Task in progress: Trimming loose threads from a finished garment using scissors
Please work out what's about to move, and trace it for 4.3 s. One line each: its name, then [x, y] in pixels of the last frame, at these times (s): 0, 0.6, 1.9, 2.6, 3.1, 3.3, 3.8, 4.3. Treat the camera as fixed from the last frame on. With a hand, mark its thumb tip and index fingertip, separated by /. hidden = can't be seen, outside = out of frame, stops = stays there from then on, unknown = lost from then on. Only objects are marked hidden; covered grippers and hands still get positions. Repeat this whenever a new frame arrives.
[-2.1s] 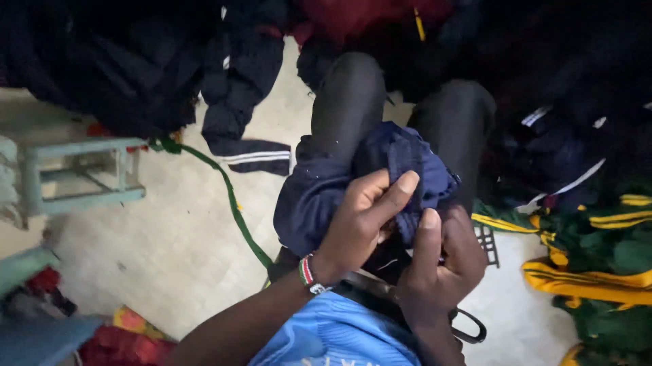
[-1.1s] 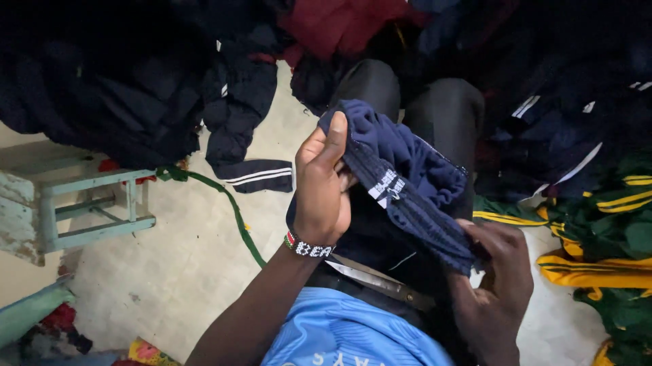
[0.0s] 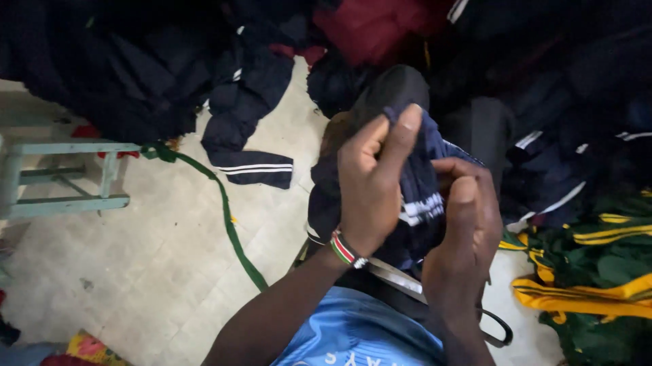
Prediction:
navy track pants with white stripes: [407, 188] [417, 191] [418, 197] [427, 206] [429, 214] [434, 211] [435, 212] [421, 209]
left hand: [412, 116]/[389, 164] [454, 163]/[433, 196] [371, 127]/[377, 149] [369, 140]/[366, 158] [392, 143]/[381, 179] [431, 163]/[411, 201] [448, 185]/[418, 211] [461, 210]/[434, 230]
right hand: [467, 188]/[436, 171] [459, 216]/[484, 258] [465, 272]/[468, 242] [483, 301]/[483, 261] [460, 294]/[490, 254] [458, 254]/[490, 218] [461, 244]/[473, 272] [476, 254]/[484, 270]

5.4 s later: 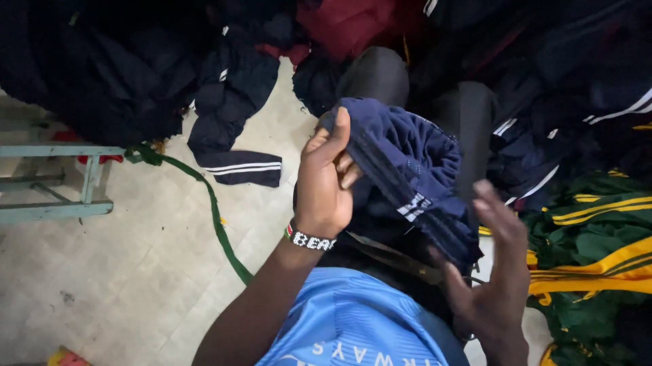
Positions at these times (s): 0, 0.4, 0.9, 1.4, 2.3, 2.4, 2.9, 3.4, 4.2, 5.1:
thin metal threading needle: hidden hidden hidden hidden hidden hidden [442, 190] [381, 127] [346, 99] [294, 104]
left hand: [344, 113]/[333, 140] [402, 135]/[392, 157] [432, 164]/[408, 183] [423, 177]/[403, 199] [431, 202]/[412, 217] [430, 204]/[412, 217] [428, 185]/[424, 185] [373, 125]/[383, 138] [331, 89]/[351, 95] [243, 38]/[262, 61]
right hand: [440, 248]/[481, 205] [426, 207]/[433, 204] [451, 218]/[463, 263] [451, 224]/[477, 270] [448, 228]/[454, 245] [446, 224]/[452, 238] [450, 222]/[465, 262] [416, 235]/[437, 195] [462, 233]/[463, 201] [503, 248]/[492, 228]

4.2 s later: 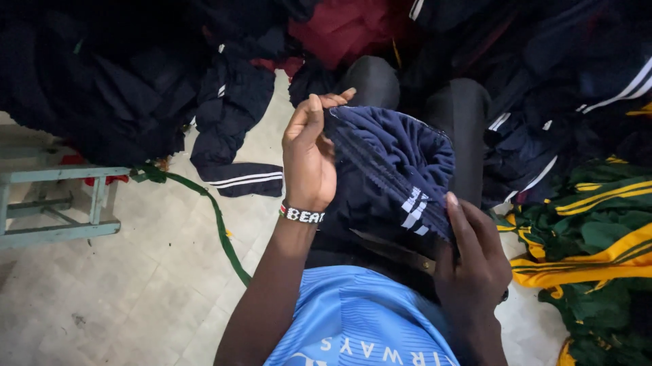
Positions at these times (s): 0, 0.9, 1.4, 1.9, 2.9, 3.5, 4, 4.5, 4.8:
navy track pants with white stripes: [387, 173] [388, 183] [384, 185] [393, 179] [393, 187] [394, 187] [406, 190] [405, 190] [398, 187]
thin metal threading needle: [331, 109] [283, 117] [235, 87] hidden hidden hidden [361, 225] [354, 153] [320, 118]
navy drawstring cord: hidden [309, 135] [279, 119] hidden hidden hidden hidden hidden hidden
left hand: [316, 100]/[336, 105] [231, 60]/[250, 79] [164, 20]/[192, 39] [16, 12]/[30, 5] [62, 160]/[69, 149] [276, 173]/[288, 178] [381, 170]/[365, 189] [365, 147]/[359, 175] [341, 138]/[339, 166]
right hand: [454, 230]/[451, 198] [494, 241]/[481, 222] [463, 247]/[451, 228] [501, 261]/[485, 234] [492, 254]/[485, 239] [484, 255]/[489, 248] [441, 262]/[464, 269] [401, 276]/[436, 266] [451, 265]/[447, 248]

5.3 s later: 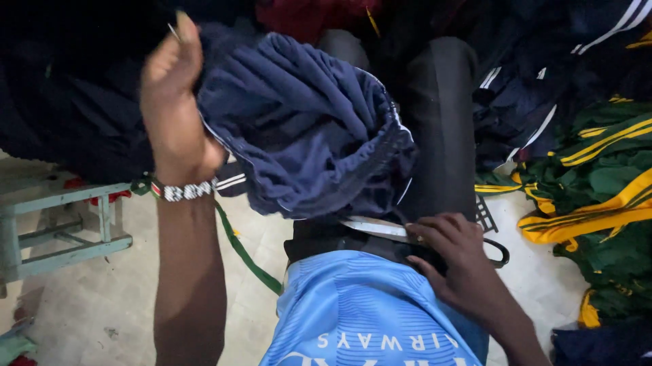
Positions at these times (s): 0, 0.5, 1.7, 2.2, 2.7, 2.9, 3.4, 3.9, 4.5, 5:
navy track pants with white stripes: [311, 132] [368, 151] [314, 151] [307, 148] [307, 147] [304, 144] [303, 145] [307, 142] stops
black-handled tailor's scissors: [413, 236] [413, 236] [413, 236] [413, 236] [413, 236] [413, 236] [413, 236] [421, 239] [475, 258] [458, 239]
navy drawstring cord: hidden hidden [467, 133] [451, 140] [435, 147] [429, 150] [404, 130] [469, 121] stops
left hand: [185, 20]/[203, 51] [348, 183]/[334, 164] [235, 107]/[237, 101] [228, 102]/[229, 97] [203, 90]/[208, 85] [208, 84]/[215, 80] [198, 80]/[213, 77] [200, 81]/[212, 79] stops
right hand: [411, 260]/[408, 231] [440, 160]/[451, 101] [526, 159]/[538, 129] unknown

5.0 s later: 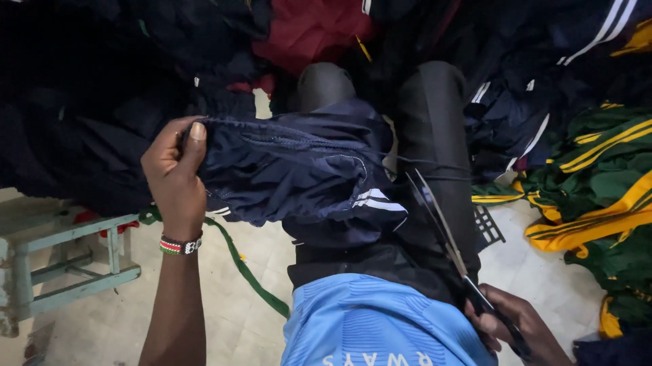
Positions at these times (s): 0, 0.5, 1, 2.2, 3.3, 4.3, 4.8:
navy track pants with white stripes: [301, 171] [302, 173] [303, 171] [302, 174] [307, 172] [224, 109] hidden
black-handled tailor's scissors: [455, 254] [446, 236] [436, 220] [436, 223] [436, 210] [432, 257] [411, 225]
left hand: [199, 125]/[209, 124] [199, 128]/[208, 125] [199, 131]/[208, 127] [199, 132]/[208, 128] [201, 134]/[210, 129] outside unknown
right hand: [476, 316]/[468, 316] [463, 273]/[450, 284] [452, 257]/[442, 273] [444, 264]/[442, 272] [442, 251]/[445, 263] [481, 282]/[468, 253] [460, 278]/[447, 248]

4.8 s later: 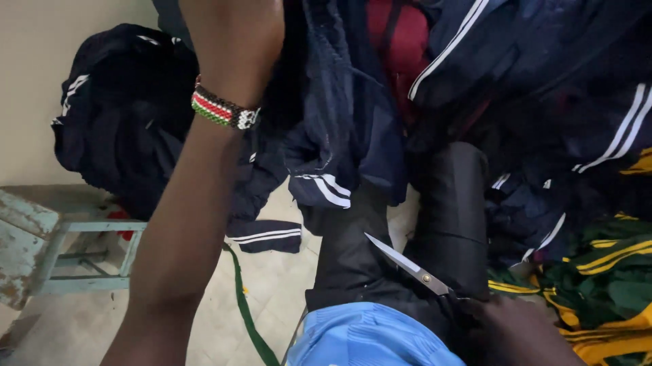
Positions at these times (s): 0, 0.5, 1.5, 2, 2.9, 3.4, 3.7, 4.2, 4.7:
navy track pants with white stripes: hidden hidden [374, 121] [385, 132] [411, 134] [487, 27] [500, 88] stops
thin metal threading needle: hidden hidden hidden hidden hidden [351, 188] [355, 195] [361, 206] [390, 247]
right hand: [471, 338]/[461, 308] [354, 155]/[377, 139] [414, 171]/[456, 98] [427, 117]/[457, 70] [452, 73]/[454, 100] [487, 92]/[468, 89] [445, 215]/[446, 194] [441, 229]/[444, 225] [452, 232]/[452, 221]

